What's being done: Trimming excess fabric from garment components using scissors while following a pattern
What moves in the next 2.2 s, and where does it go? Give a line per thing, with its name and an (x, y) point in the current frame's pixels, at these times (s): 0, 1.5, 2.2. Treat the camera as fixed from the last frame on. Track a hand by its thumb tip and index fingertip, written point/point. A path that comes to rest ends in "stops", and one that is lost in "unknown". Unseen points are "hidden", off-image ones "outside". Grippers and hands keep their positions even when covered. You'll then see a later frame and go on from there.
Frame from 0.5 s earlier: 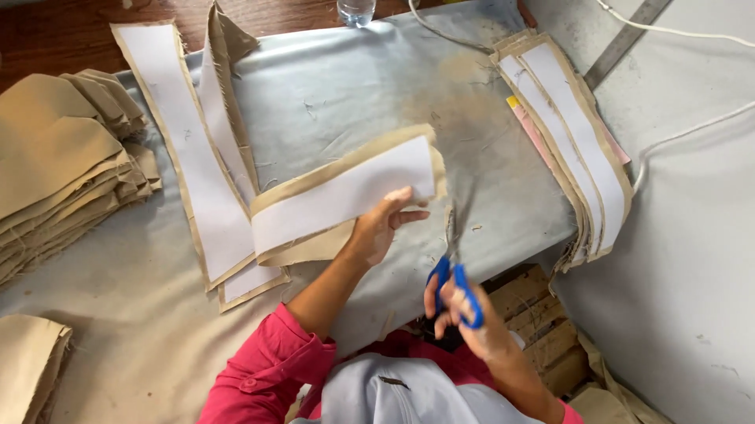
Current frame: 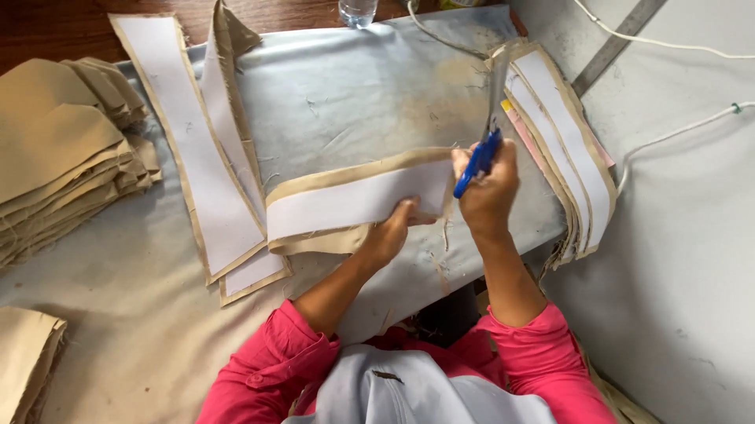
blue-handled scissors: (488, 132) (423, 221) (427, 213)
beige fabric strip with white interfacing: (356, 201) (329, 175) (339, 178)
left hand: (421, 197)/(425, 196) (386, 163)/(390, 151) (400, 172)/(388, 161)
right hand: (452, 156)/(475, 154) (407, 243)/(418, 260) (407, 236)/(417, 249)

